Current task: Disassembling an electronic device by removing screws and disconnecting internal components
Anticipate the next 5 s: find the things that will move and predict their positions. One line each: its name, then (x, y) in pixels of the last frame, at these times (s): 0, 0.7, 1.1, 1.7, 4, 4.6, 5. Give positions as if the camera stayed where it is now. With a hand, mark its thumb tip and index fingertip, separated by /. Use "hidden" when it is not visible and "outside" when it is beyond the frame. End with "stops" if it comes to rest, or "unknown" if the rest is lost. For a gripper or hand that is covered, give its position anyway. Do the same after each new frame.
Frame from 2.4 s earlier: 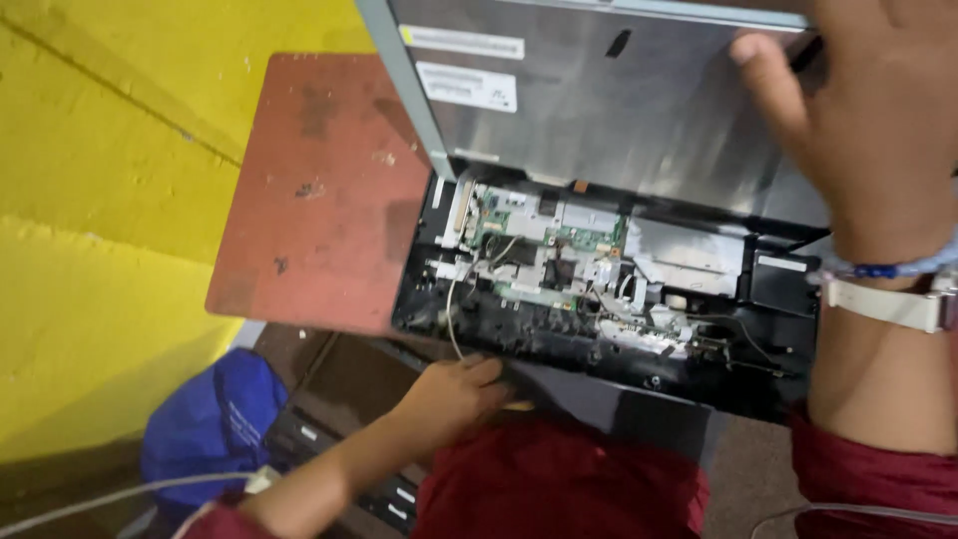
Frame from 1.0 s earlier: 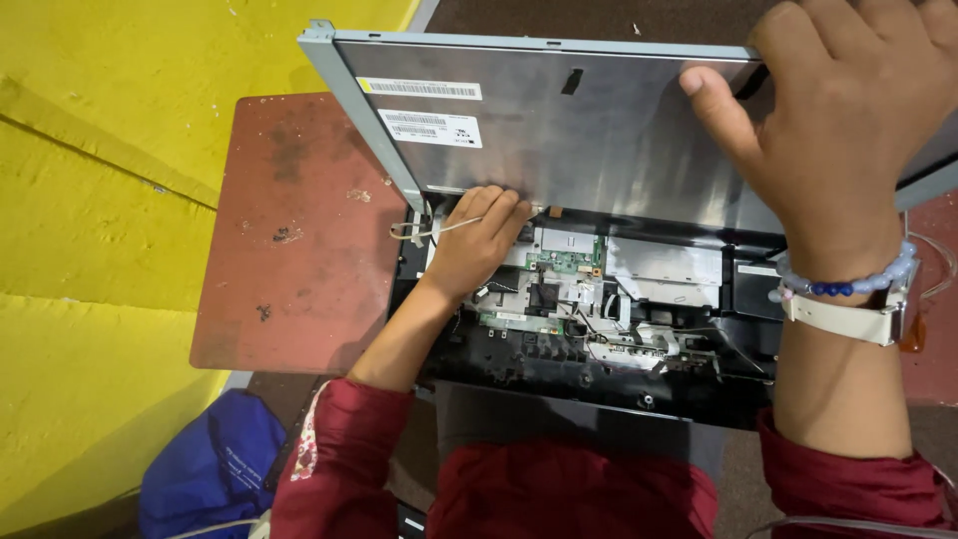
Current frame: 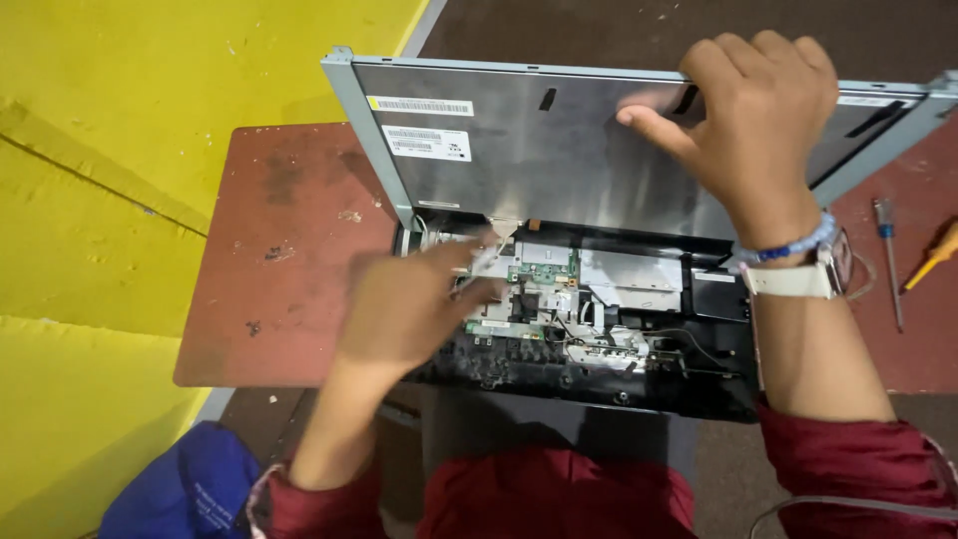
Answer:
LCD panel with metal frame: (614, 150) (592, 162) (580, 158) (607, 165) (552, 189) (553, 179) (553, 179)
left hand: (496, 274)/(491, 224) (566, 122)/(517, 104) (688, 116)/(616, 110) (731, 116)/(636, 109) (608, 115)/(571, 126) (592, 361)/(591, 344) (579, 386)/(582, 377)
right hand: (600, 110)/(706, 102) (692, 151)/(739, 109) (629, 374)/(637, 366) (611, 367)/(623, 362) outside (616, 368)/(614, 378) (590, 380)/(586, 379)

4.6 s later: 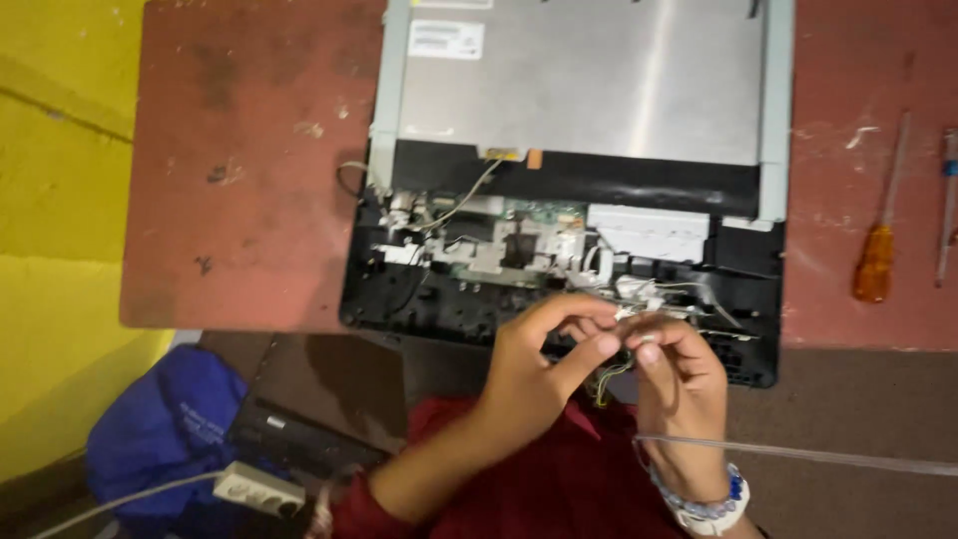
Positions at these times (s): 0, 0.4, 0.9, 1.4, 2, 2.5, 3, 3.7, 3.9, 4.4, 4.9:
thin multicolored wire harness: (605, 374) (612, 351) (606, 364) (599, 358) (523, 299) (513, 293) stops
left hand: (618, 339)/(617, 315) (596, 362)/(599, 349) (600, 363)/(599, 362) (588, 352)/(586, 347) (520, 300)/(518, 300) (513, 296)/(512, 295) stops
right hand: (643, 343)/(638, 352) (609, 352)/(604, 350) (609, 363)/(606, 348) (597, 352)/(593, 343) (558, 330)/(556, 271) stops

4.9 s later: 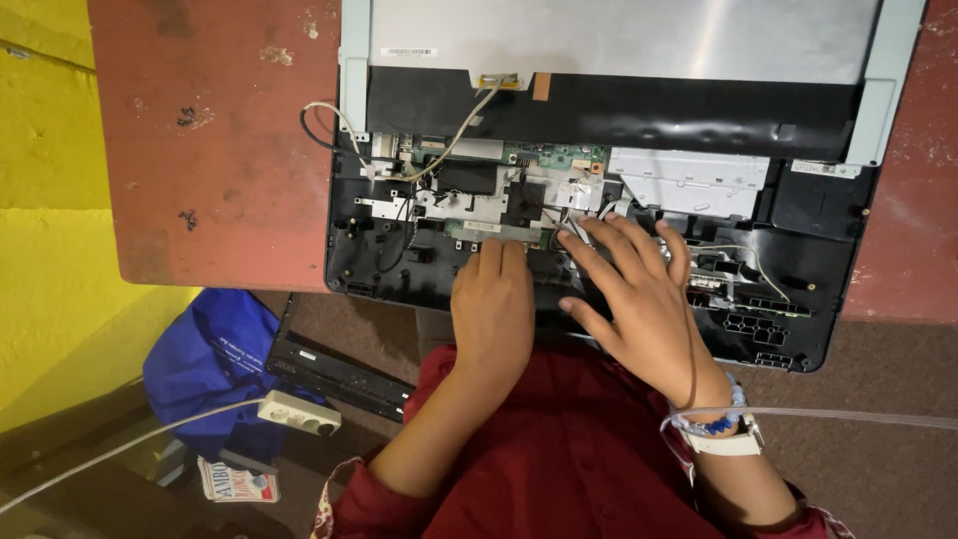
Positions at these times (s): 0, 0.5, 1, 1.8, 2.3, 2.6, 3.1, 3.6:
LCD panel with metal frame: (621, 21) (621, 21) (621, 21) (621, 21) (621, 21) (621, 21) (621, 21) outside
thin multicolored wire harness: (525, 247) (525, 246) (523, 247) (522, 248) (523, 246) (528, 243) (502, 287) (502, 287)
left hand: (512, 257)/(512, 253) (515, 253)/(514, 254) (515, 254)/(513, 253) (514, 254)/(513, 252) (514, 246)/(513, 252) (515, 242)/(512, 253) (345, 97)/(312, 54) outside
right hand: (561, 302)/(561, 238) (563, 301)/(561, 235) (561, 301)/(562, 235) (561, 300)/(561, 234) (561, 301)/(560, 237) (567, 297)/(558, 238) (838, 106)/(899, 17) outside

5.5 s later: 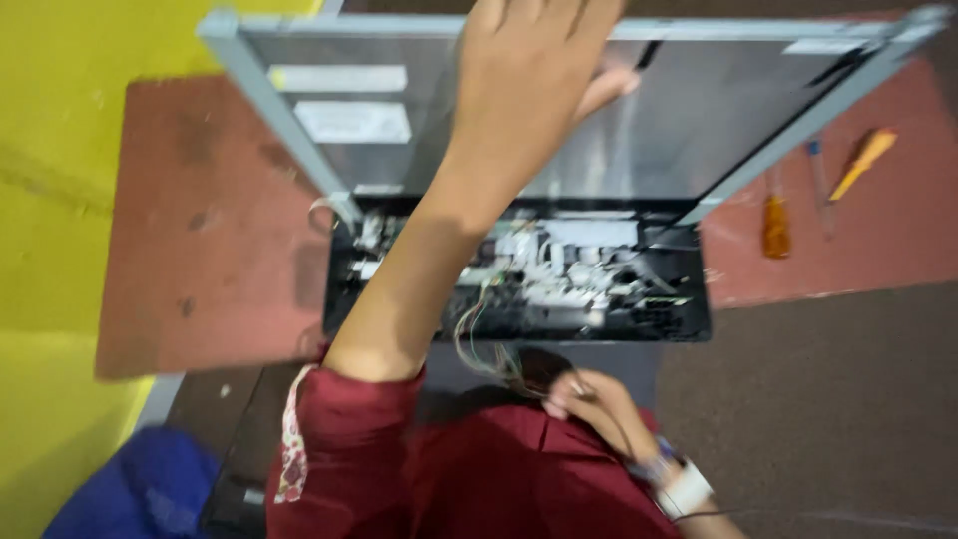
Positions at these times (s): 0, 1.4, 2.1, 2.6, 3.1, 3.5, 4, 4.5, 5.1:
LCD panel with metal frame: (546, 120) (600, 81) (609, 81) (625, 63) (596, 42) (566, 63) (541, 81) (533, 112) (530, 112)
thin multicolored wire harness: (482, 356) (756, 185) (754, 202) (788, 179) (831, 138) (813, 148) (825, 156) (682, 247) (580, 312)
left hand: (624, 88)/outside (801, 86)/(777, 92) (815, 114)/(812, 63) (814, 120)/(818, 67) (828, 127)/(814, 79) (812, 137)/(804, 89) (817, 150)/(797, 92) (768, 107)/(812, 78) (802, 110)/(830, 52)
right hand: (553, 395)/(560, 406) (779, 107)/(793, 102) (895, 119)/(895, 122) (895, 110)/(880, 121) (902, 88)/(933, 70) (901, 89)/(918, 94) (931, 82)/(921, 104) (903, 169)/(894, 182) (641, 265)/(652, 274)

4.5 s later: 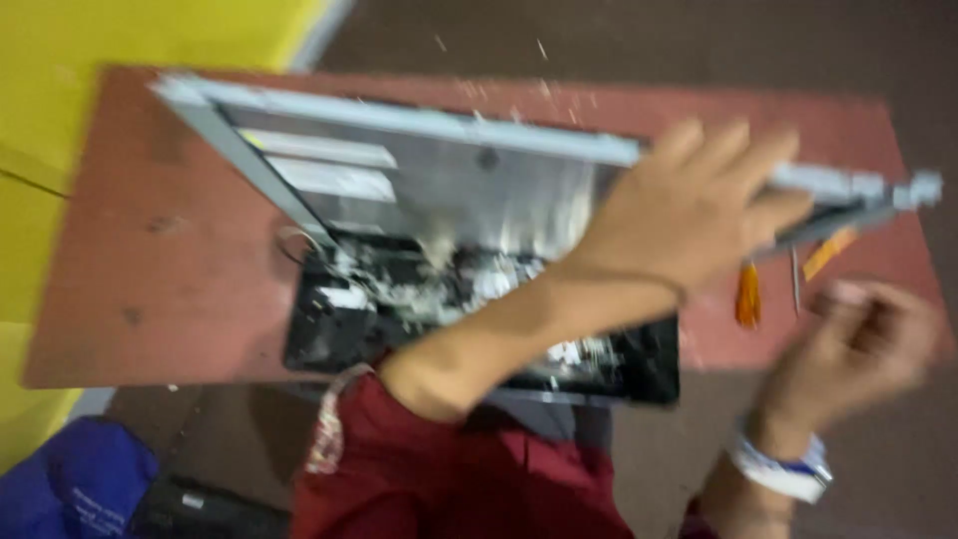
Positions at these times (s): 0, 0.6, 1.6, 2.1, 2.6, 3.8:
LCD panel with metal frame: (516, 187) (512, 185) (501, 190) (503, 204) (522, 209) (511, 200)
thin multicolored wire harness: (643, 331) (545, 370) (655, 319) (748, 276) (805, 265) (826, 258)
left hand: (751, 214)/(797, 195) (783, 223)/(817, 175) (756, 240)/(741, 238) (766, 226)/(790, 178) (799, 236)/(822, 185) (803, 263)/(822, 181)
right hand: (871, 284)/(862, 295) (612, 325)/(622, 336) (758, 274)/(779, 266) (919, 240)/(924, 241) (912, 235)/(896, 244) (917, 219)/(904, 231)

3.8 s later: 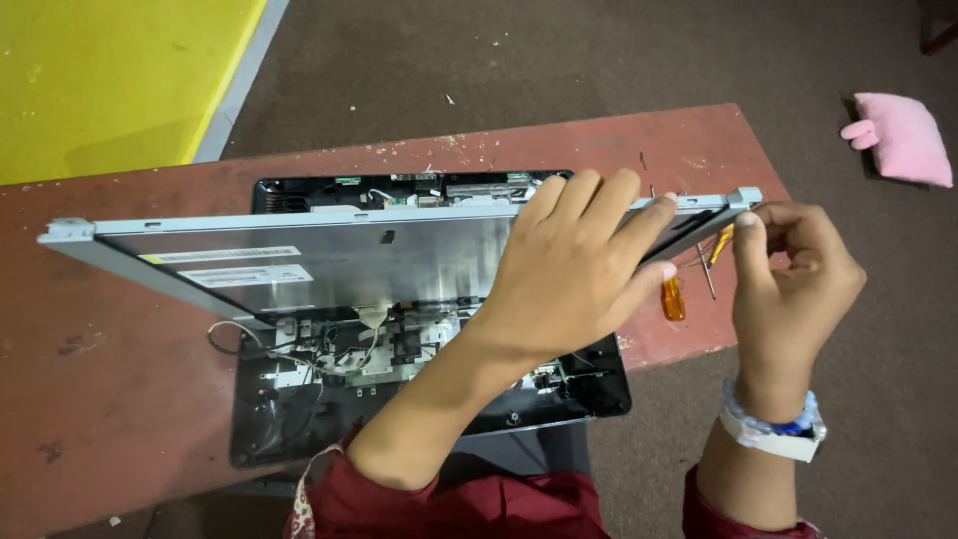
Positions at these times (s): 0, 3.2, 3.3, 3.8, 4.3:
LCD panel with metal frame: (419, 262) (465, 263) (449, 262) (453, 270) (445, 270)
thin multicolored wire harness: (693, 260) hidden hidden (486, 391) (486, 391)
left hand: (672, 270)/(664, 203) (252, 320)/(221, 271) (257, 306)/(225, 266) (283, 277)/(262, 257) (272, 273)/(250, 260)
right hand: (755, 214)/(749, 225) (685, 307)/(687, 251) (661, 322)/(661, 278) (629, 335)/(624, 299) (629, 335)/(621, 301)

